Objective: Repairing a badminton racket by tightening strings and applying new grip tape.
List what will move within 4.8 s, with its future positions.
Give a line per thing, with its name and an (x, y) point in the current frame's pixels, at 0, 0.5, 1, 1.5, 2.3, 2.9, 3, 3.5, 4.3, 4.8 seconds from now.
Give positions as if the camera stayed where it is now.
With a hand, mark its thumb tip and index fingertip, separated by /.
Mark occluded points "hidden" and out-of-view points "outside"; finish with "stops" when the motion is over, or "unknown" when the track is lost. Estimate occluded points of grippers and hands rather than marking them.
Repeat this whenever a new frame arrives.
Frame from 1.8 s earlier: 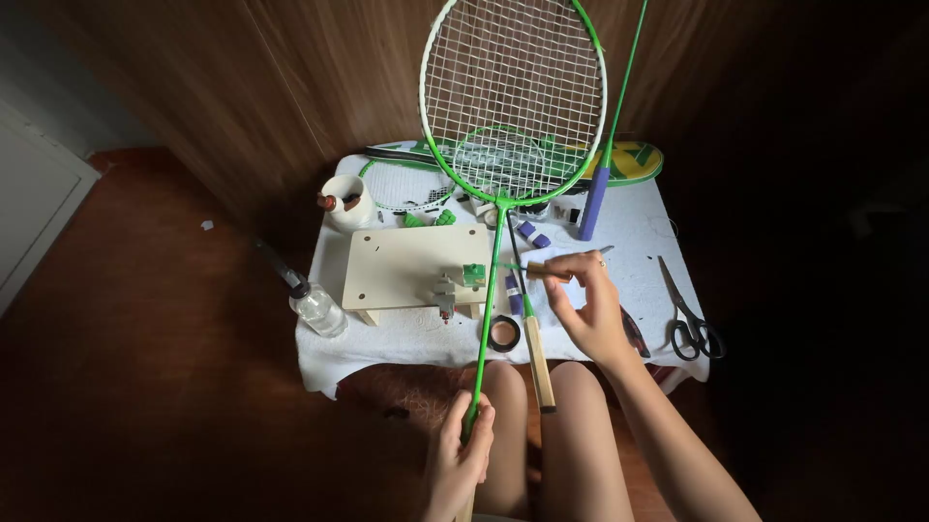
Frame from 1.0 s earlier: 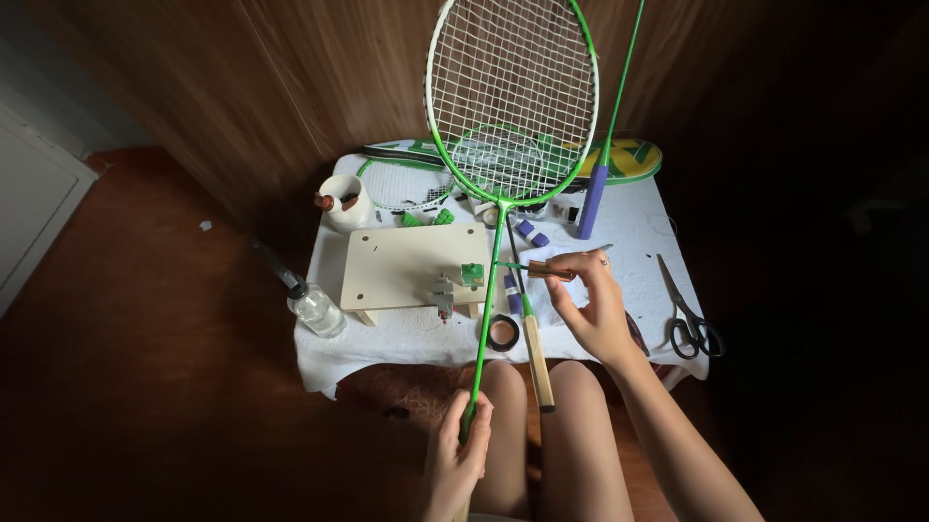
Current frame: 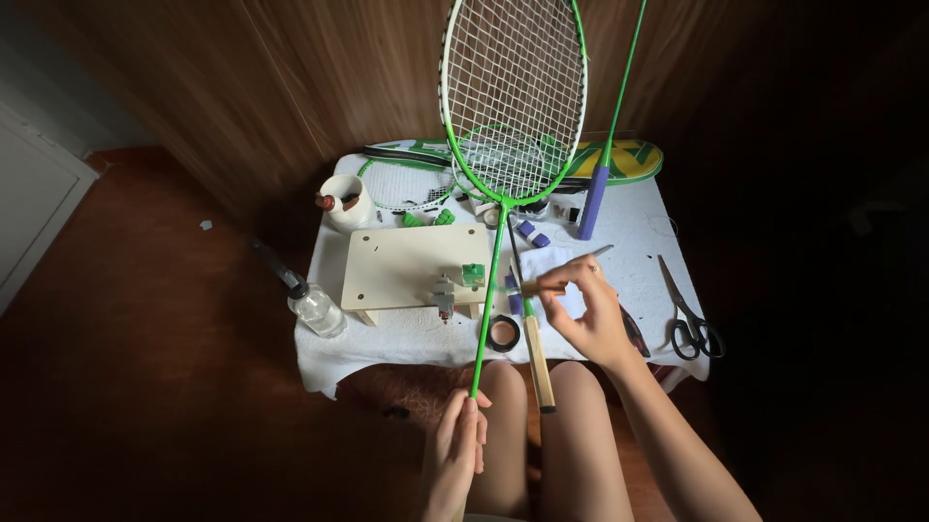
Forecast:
green and white badminton racket with green shaft and bare wooden handle: (505, 209) (512, 210) (488, 204) (448, 190) (427, 195) (445, 180) (453, 177) (474, 174) (505, 180) (507, 179)
small green polish brush with gold cap: (533, 287) (534, 297) (574, 288) (565, 279) (481, 251) (478, 253) (477, 252) (542, 250) (536, 294) (541, 293)
left hand: (470, 403)/(488, 408) (475, 403)/(489, 410) (485, 403)/(489, 402) (468, 407)/(456, 363) (459, 408)/(441, 372) (447, 402)/(455, 391) (443, 402)/(452, 388) (463, 411)/(470, 391) (460, 407)/(494, 410) (461, 408)/(494, 407)
right hand: (544, 297)/(549, 284) (546, 303)/(550, 291) (586, 302)/(589, 285) (578, 291)/(577, 274) (495, 258)/(466, 229) (492, 261)/(463, 233) (487, 261)/(462, 234) (551, 264)/(557, 252) (544, 307)/(556, 293) (549, 307)/(563, 293)

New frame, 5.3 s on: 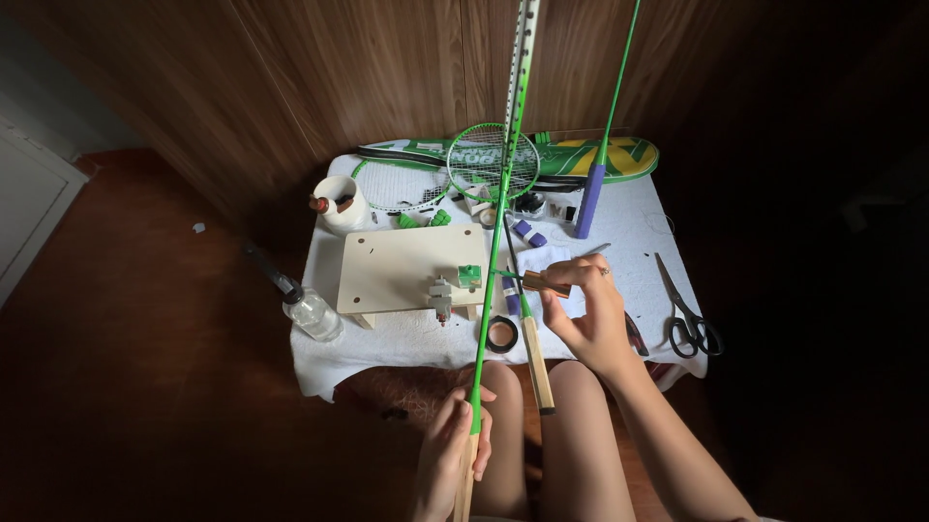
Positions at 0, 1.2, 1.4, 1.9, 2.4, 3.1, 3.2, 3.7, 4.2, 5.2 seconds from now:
green and white badminton racket with green shaft and bare wooden handle: (507, 174) (516, 176) (515, 177) (516, 176) (520, 176) (486, 160) (479, 156) (476, 106) (422, 120) (401, 105)
small green polish brush with gold cap: (534, 280) (538, 278) (549, 272) (540, 281) (546, 272) (558, 304) (555, 316) (571, 305) (499, 252) (485, 250)
left hand: (463, 402)/(492, 401) (474, 409)/(490, 396) (474, 409)/(490, 394) (477, 409)/(489, 393) (480, 412)/(486, 392) (466, 402)/(487, 387) (465, 400)/(490, 384) (465, 359)/(464, 339) (455, 348)/(443, 329) (440, 357)/(449, 327)
right hand: (543, 293)/(555, 279) (551, 280)/(554, 274) (564, 274)/(566, 269) (553, 283)/(558, 278) (558, 277)/(562, 274) (575, 313)/(573, 303) (580, 319)/(574, 320) (598, 305)/(593, 320) (507, 257)/(501, 222) (490, 252)/(481, 224)

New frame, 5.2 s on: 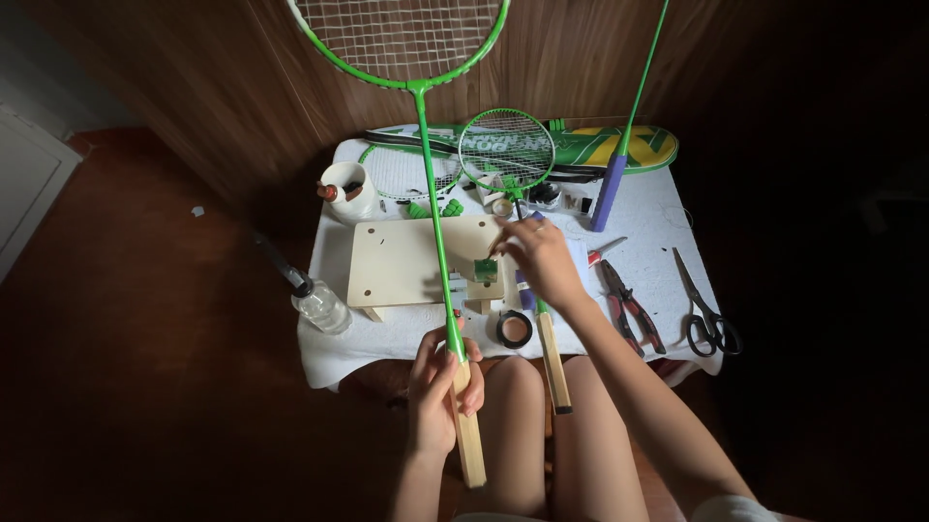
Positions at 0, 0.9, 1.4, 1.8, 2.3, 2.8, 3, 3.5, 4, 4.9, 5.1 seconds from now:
green and white badminton racket with green shaft and bare wooden handle: (420, 93) (489, 83) (491, 88) (489, 89) (489, 89) (488, 91) (495, 90) (501, 96) (499, 102) (497, 110) (498, 110)
small green polish brush with gold cap: (499, 245) (529, 279) (529, 283) (538, 275) (535, 281) (535, 282) (530, 289) (530, 290) (532, 294) (530, 296) (535, 290)
left hand: (452, 354)/(462, 324) (495, 347)/(492, 327) (496, 347)/(494, 331) (497, 349)/(496, 331) (496, 349)/(493, 329) (496, 349)/(490, 329) (502, 348)/(490, 325) (501, 348)/(488, 326) (498, 350)/(496, 334) stops
right hand: (504, 247)/(496, 218) (544, 278)/(543, 273) (543, 280)/(544, 276) (557, 273)/(557, 267) (551, 279)/(552, 273) (549, 280)/(554, 272) (544, 286)/(548, 280) (542, 286)/(548, 281) (541, 290)/(546, 283) (540, 293)/(544, 285) (547, 288)/(552, 281)

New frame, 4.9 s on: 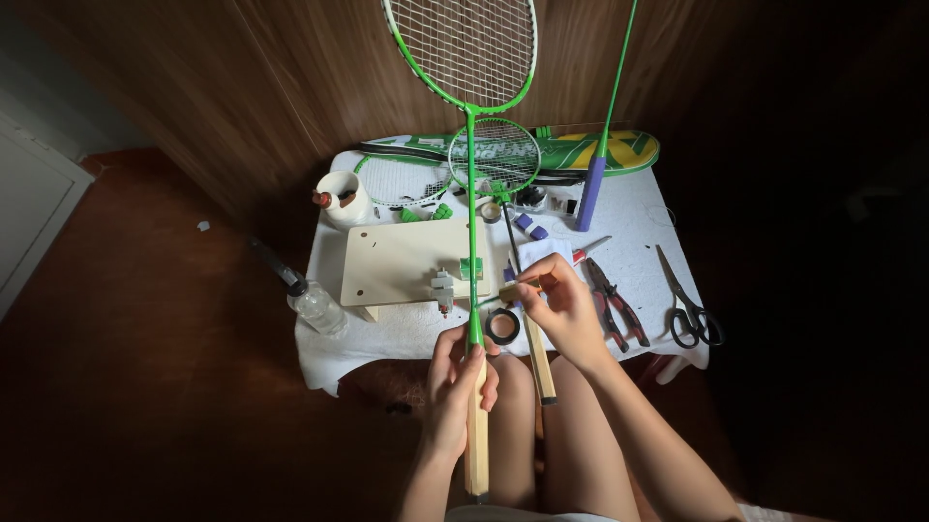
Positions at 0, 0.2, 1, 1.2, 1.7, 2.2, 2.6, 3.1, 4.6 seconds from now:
green and white badminton racket with green shaft and bare wooden handle: (470, 116) (472, 116) (473, 113) (473, 112) (474, 107) (525, 95) (532, 93) (526, 98) (523, 101)
small green polish brush with gold cap: (511, 293) (515, 287) (515, 285) (512, 294) (532, 274) (528, 289) (527, 290) (530, 293) (530, 273)
left hand: (478, 349)/(481, 337) (479, 348)/(482, 336) (479, 349)/(482, 338) (479, 349)/(482, 337) (496, 354)/(487, 327) (494, 358)/(491, 327) (498, 357)/(489, 324) (492, 354)/(506, 329) (490, 360)/(481, 327)
right hand: (520, 290)/(525, 282) (526, 284)/(531, 278) (526, 285)/(533, 277) (523, 292)/(527, 286) (549, 271)/(553, 266) (541, 284)/(546, 279) (539, 289)/(546, 280) (541, 288)/(548, 280) (546, 273)/(551, 266)

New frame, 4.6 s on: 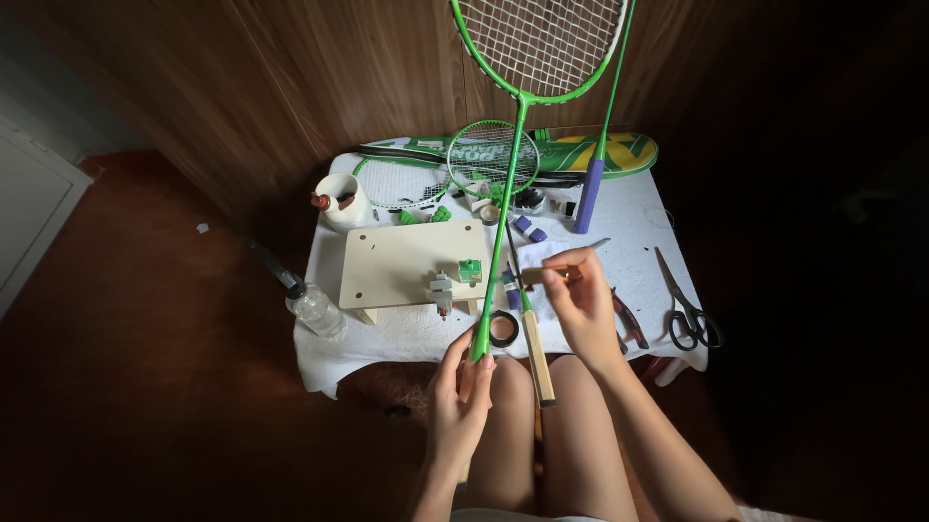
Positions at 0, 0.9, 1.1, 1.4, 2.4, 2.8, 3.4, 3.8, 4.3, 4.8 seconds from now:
green and white badminton racket with green shaft and bare wooden handle: (524, 104) (519, 108) (506, 115) (498, 116) (495, 115) (501, 117) (504, 118) stops
small green polish brush with gold cap: (531, 276) (550, 257) (548, 263) (530, 291) (535, 289) (523, 290) (533, 282) (530, 287) (529, 298) (528, 287)
left hand: (492, 363)/(482, 330) (507, 371)/(498, 339) (499, 372)/(512, 362) stops
right hand: (547, 276)/(552, 269) (565, 257)/(567, 251) (561, 276)/(566, 260) (541, 305)/(552, 290) (548, 298)/(556, 283) (534, 279)/(544, 286) (546, 272)/(553, 280) (540, 278)/(550, 283) (537, 286)/(549, 294) (537, 274)/(549, 285)

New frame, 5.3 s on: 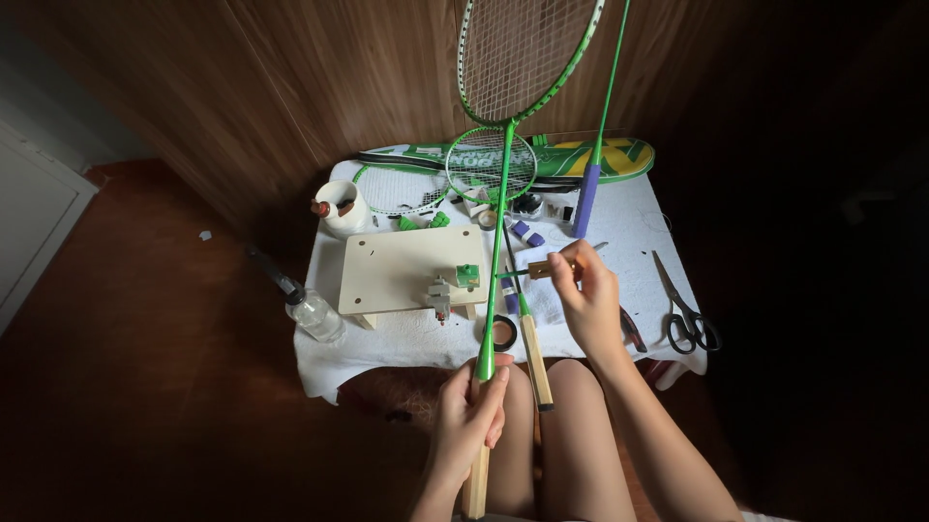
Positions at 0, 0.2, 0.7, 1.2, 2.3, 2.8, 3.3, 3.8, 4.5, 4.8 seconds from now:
small green polish brush with gold cap: (539, 270) (534, 272) (539, 268) (530, 278) (545, 277) (541, 273) (534, 279) (530, 287) (529, 286) (539, 286)
left hand: (505, 376)/(514, 366) (505, 375)/(514, 365) (505, 375)/(515, 366) (503, 374)/(512, 364) (504, 370)/(504, 364) (499, 367)/(495, 362) stops
right hand: (551, 257)/(557, 271) (545, 259)/(552, 274) (550, 256)/(555, 270) (536, 290)/(547, 276) (554, 284)/(562, 273) (550, 282)/(559, 271) (542, 287)/(551, 274) (539, 294)/(545, 281) (539, 296)/(546, 281) (548, 294)/(555, 282)

